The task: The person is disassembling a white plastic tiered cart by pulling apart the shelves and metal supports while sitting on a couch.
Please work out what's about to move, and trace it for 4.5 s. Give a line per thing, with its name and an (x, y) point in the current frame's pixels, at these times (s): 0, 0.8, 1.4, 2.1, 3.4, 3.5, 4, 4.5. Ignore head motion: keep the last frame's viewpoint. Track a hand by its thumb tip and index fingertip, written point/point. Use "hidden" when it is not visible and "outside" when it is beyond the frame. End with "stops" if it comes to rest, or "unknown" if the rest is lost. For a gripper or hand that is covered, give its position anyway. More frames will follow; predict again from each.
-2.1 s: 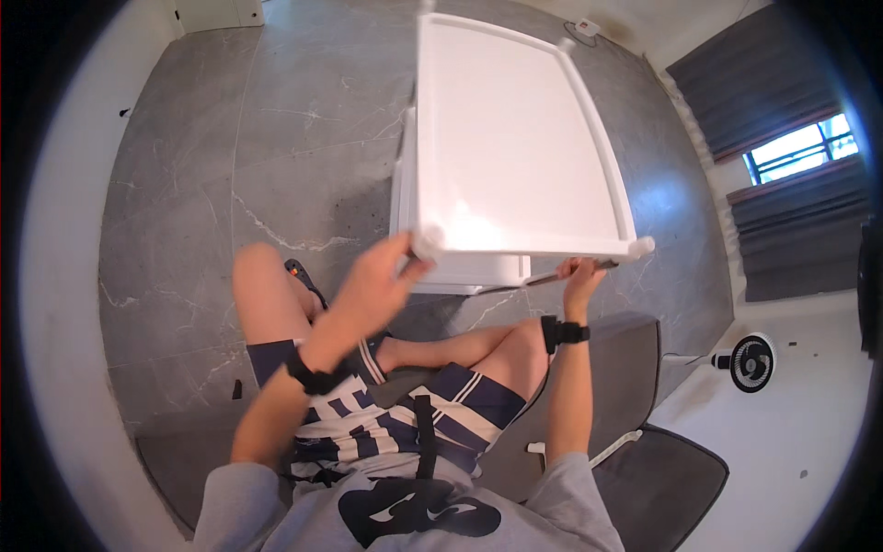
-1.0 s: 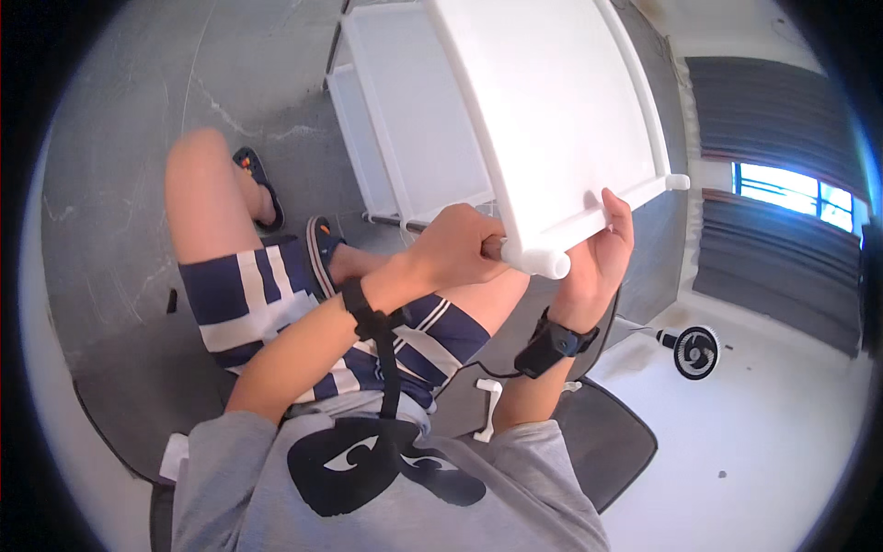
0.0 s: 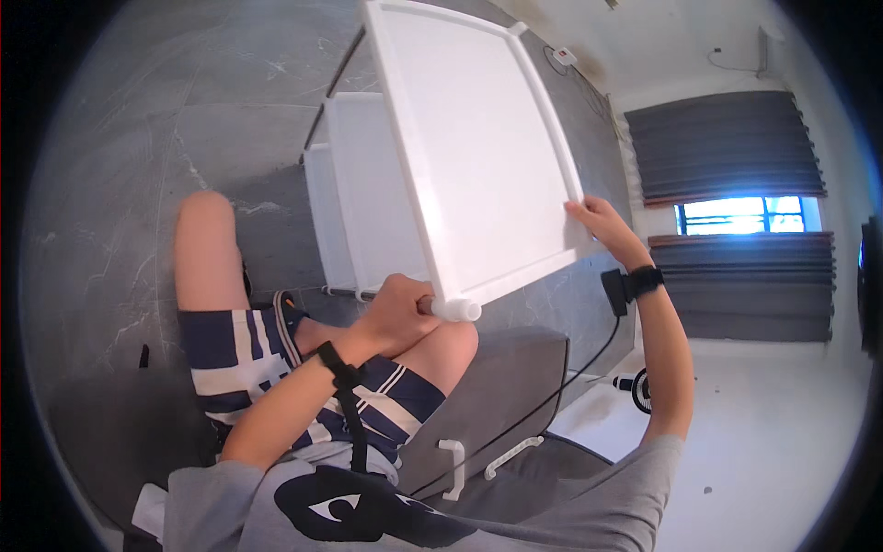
white plastic shelf tray: (476, 159) (502, 182) (511, 179) (560, 196) (535, 392) (540, 389) (532, 419) (565, 358)
white tiered cart frame: (370, 193) (390, 221) (389, 234) (386, 237) (418, 243) (413, 240) (432, 241) (397, 222)
chrome metal support tube: (418, 304) (425, 342) (444, 362) (432, 375) (450, 357) (452, 357) (447, 343) (448, 338)
left hand: (440, 314)/(428, 311) (468, 362)/(476, 348) (380, 83)/(361, 76) (380, 74)/(364, 85) (472, 381)/(481, 362) (462, 384)/(464, 373) (491, 356)/(476, 354) (493, 352)/(487, 347)
right hand: (567, 204)/(570, 216) (586, 231)/(579, 243) (580, 216)/(576, 228) (614, 249)/(605, 259) (552, 443)/(566, 434) (499, 482)/(520, 458) (458, 481)/(477, 489) (534, 438)/(549, 442)

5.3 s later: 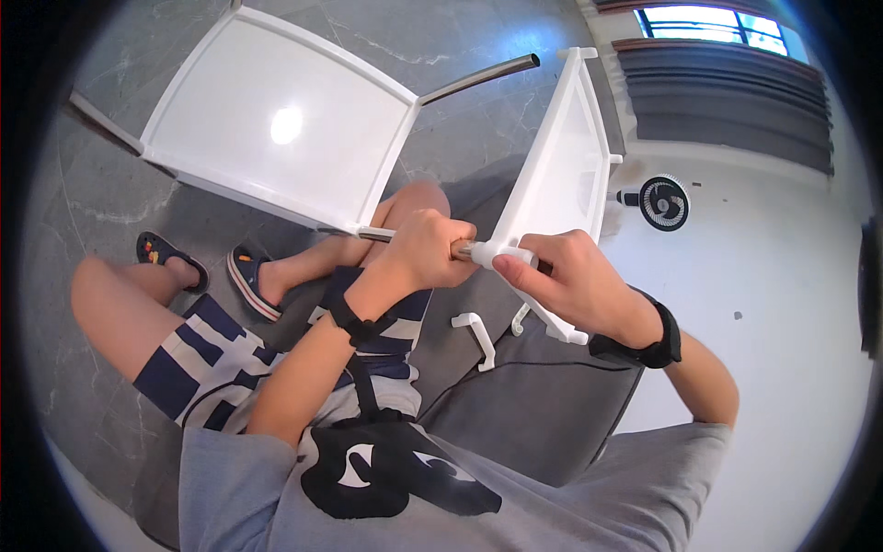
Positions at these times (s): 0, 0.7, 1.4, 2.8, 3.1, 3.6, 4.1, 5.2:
white plastic shelf tray: (563, 186) (568, 155) (557, 168) (516, 330) (524, 306) (522, 330) (539, 194) (521, 331)
white tiered cart frame: (280, 121) (276, 122) (271, 145) (348, 127) (330, 130) (327, 139) (241, 173) (247, 154)
chrome metal support tube: (414, 241) (409, 241) (424, 237) (430, 234) (422, 230) (430, 232) (418, 228) (436, 191)
left hand: (476, 254)/(454, 246) (462, 254)/(447, 252) (466, 254)/(461, 245) (474, 252)/(458, 253) (469, 241)/(455, 240) (476, 243)/(464, 244) (461, 240)/(451, 240) (479, 187)/(468, 189)
right hand: (503, 266)/(536, 282) (498, 262)/(532, 234) (497, 281)/(485, 221) (488, 276)/(505, 248) (470, 261)/(508, 248) (485, 265)/(516, 258) (476, 261)/(482, 230) (489, 183)/(514, 206)

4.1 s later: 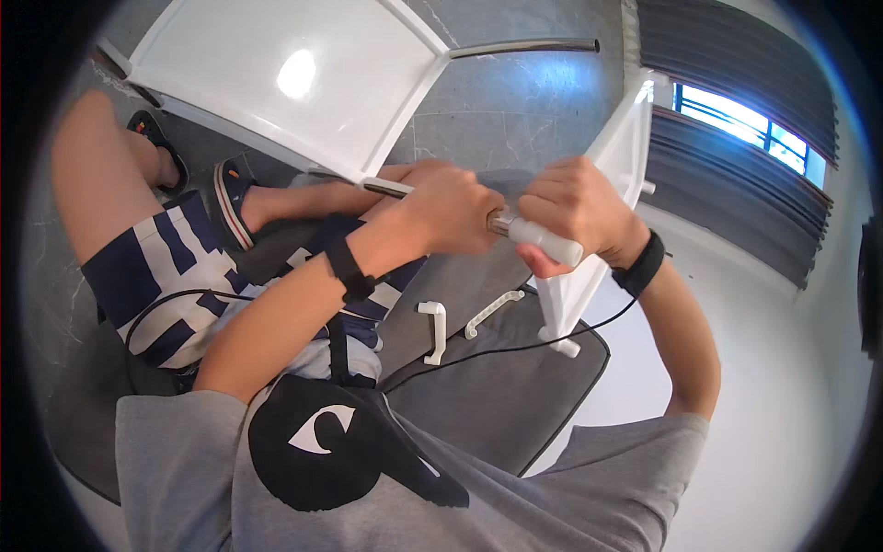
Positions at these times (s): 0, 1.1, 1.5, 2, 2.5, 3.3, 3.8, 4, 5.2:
white plastic shelf tray: (603, 214) (526, 332) (573, 288) (583, 290) (550, 311) (493, 306) (509, 312) (545, 325) (493, 266)
white tiered cart frame: (290, 76) (298, 60) (297, 60) (311, 56) (311, 47) (320, 58) stops
chrome metal support tube: (435, 204) (472, 177) (464, 187) (459, 188) (476, 178) (496, 183) (485, 194) stops
left hand: (495, 229)/(484, 225) (523, 187)/(514, 185) (515, 205)/(501, 201) (512, 205)/(503, 201) (518, 180)/(490, 181) (482, 237)/(505, 182) (428, 333)/(425, 323) (406, 363)/(402, 356) (429, 314)/(425, 303)
right hand: (524, 251)/(539, 225) (550, 187)/(557, 216) (535, 224)/(555, 220) (535, 222)/(548, 221) (661, 218)/(633, 216) (553, 276)/(557, 291) (577, 304)/(580, 316) (542, 308)/(556, 308) (443, 323)/(441, 325)

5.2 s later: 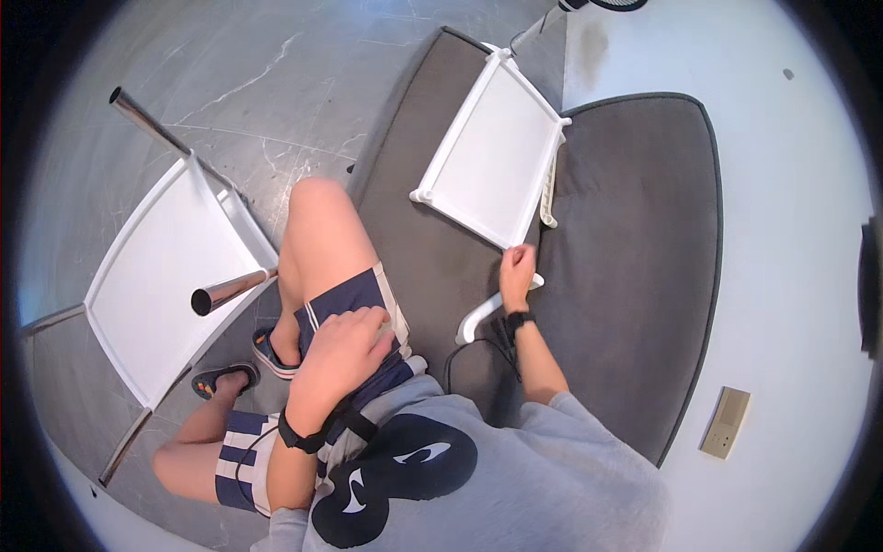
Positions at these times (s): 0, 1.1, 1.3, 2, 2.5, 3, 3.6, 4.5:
white plastic shelf tray: (494, 149) (497, 185) stops
white tiered cart frame: (172, 269) (172, 269) (172, 269) (166, 284) (169, 249) (173, 264) (182, 248) (128, 312)
chrome metal support tube: (232, 288) (232, 288) (232, 288) (208, 259) (237, 163) (241, 193) (253, 158) (130, 278)
left hand: (390, 336)/(382, 327) (245, 369)/(242, 354) (221, 361)/(212, 346) (260, 251)/(216, 216) (214, 242)/(202, 214) (227, 233)/(219, 207) (233, 220)/(223, 191) (159, 322)/(160, 282)
right hand: (503, 250)/(508, 250) (482, 221)/(490, 202) (287, 281)/(274, 239) (211, 218)/(195, 202) (155, 264)/(117, 246) (267, 158)/(275, 134) (262, 109)/(275, 101) (215, 293)/(211, 256)

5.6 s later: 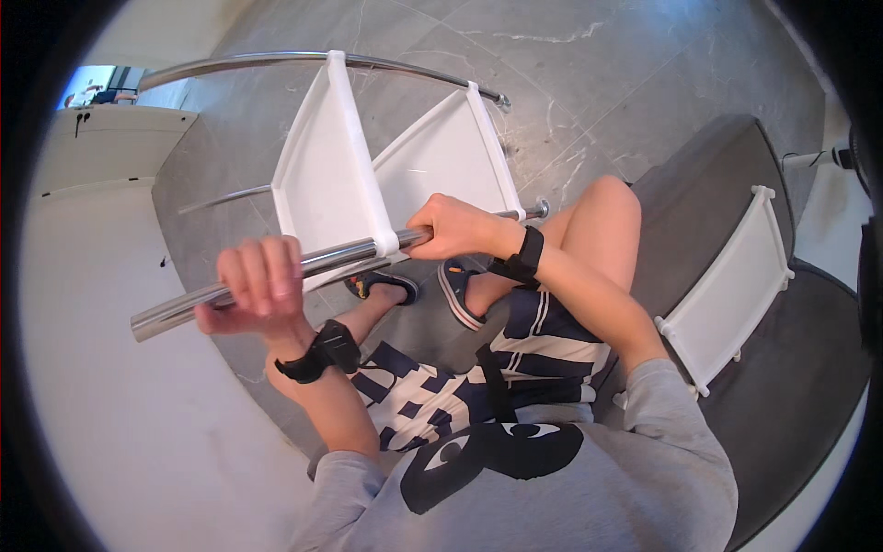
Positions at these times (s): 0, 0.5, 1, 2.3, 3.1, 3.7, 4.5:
white tiered cart frame: (366, 179) (346, 195) (329, 204) (316, 204) (313, 221) (311, 209) (308, 236)
chrome metal support tube: (255, 287) (250, 304) (233, 290) (219, 321) (239, 332) (206, 320) (242, 356)
left hand: (195, 307)/(239, 307) (208, 285)/(247, 313) (252, 386)/(197, 358) (276, 311)/(270, 283) (267, 347)/(270, 348) (261, 278)/(264, 258) (293, 368)/(287, 366)
right hand: (414, 247)/(435, 236) (395, 272)/(407, 266) (354, 265)/(361, 257) (332, 289)/(339, 279) (323, 302)/(331, 292) (315, 295)/(325, 287) (330, 319)/(337, 311)

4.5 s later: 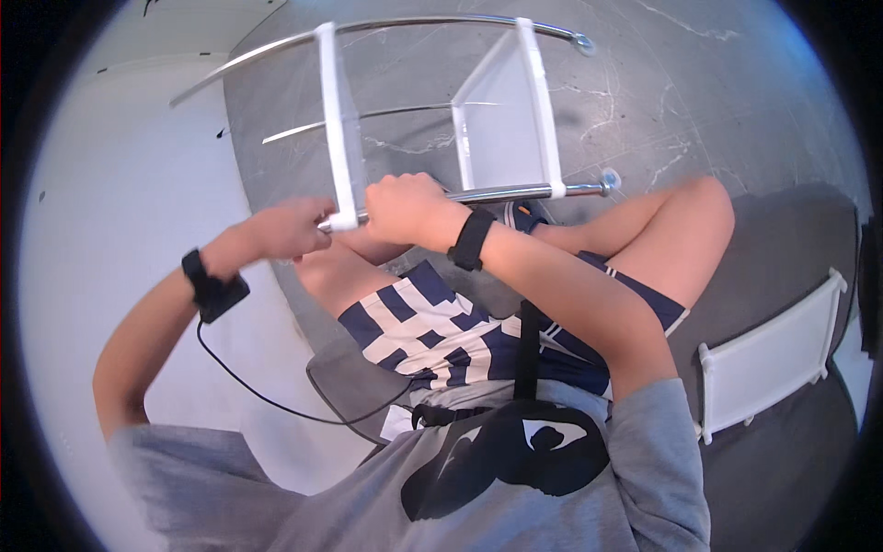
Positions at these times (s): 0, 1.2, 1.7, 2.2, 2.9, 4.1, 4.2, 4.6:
white tiered cart frame: (379, 127) (366, 125) (378, 115) (375, 119) (380, 120) (380, 137) (380, 125) (403, 79)
chrome metal support tube: (269, 237) (255, 234) (255, 218) (263, 229) (270, 215) (232, 223) (231, 203) (245, 154)
left hand: (321, 262)/(315, 259) (321, 216)/(305, 218) (325, 187)/(303, 196) (329, 189)/(314, 207) (251, 221)/(231, 205) (216, 149)/(247, 170) (209, 152)/(246, 170) (224, 195)/(262, 177)
right hand: (378, 220)/(387, 214) (370, 211)/(384, 203) (383, 203)/(397, 197) (393, 197)/(409, 191) (412, 196)/(427, 193) (411, 193)/(425, 190) (415, 195)/(428, 193) (421, 170)/(432, 168)

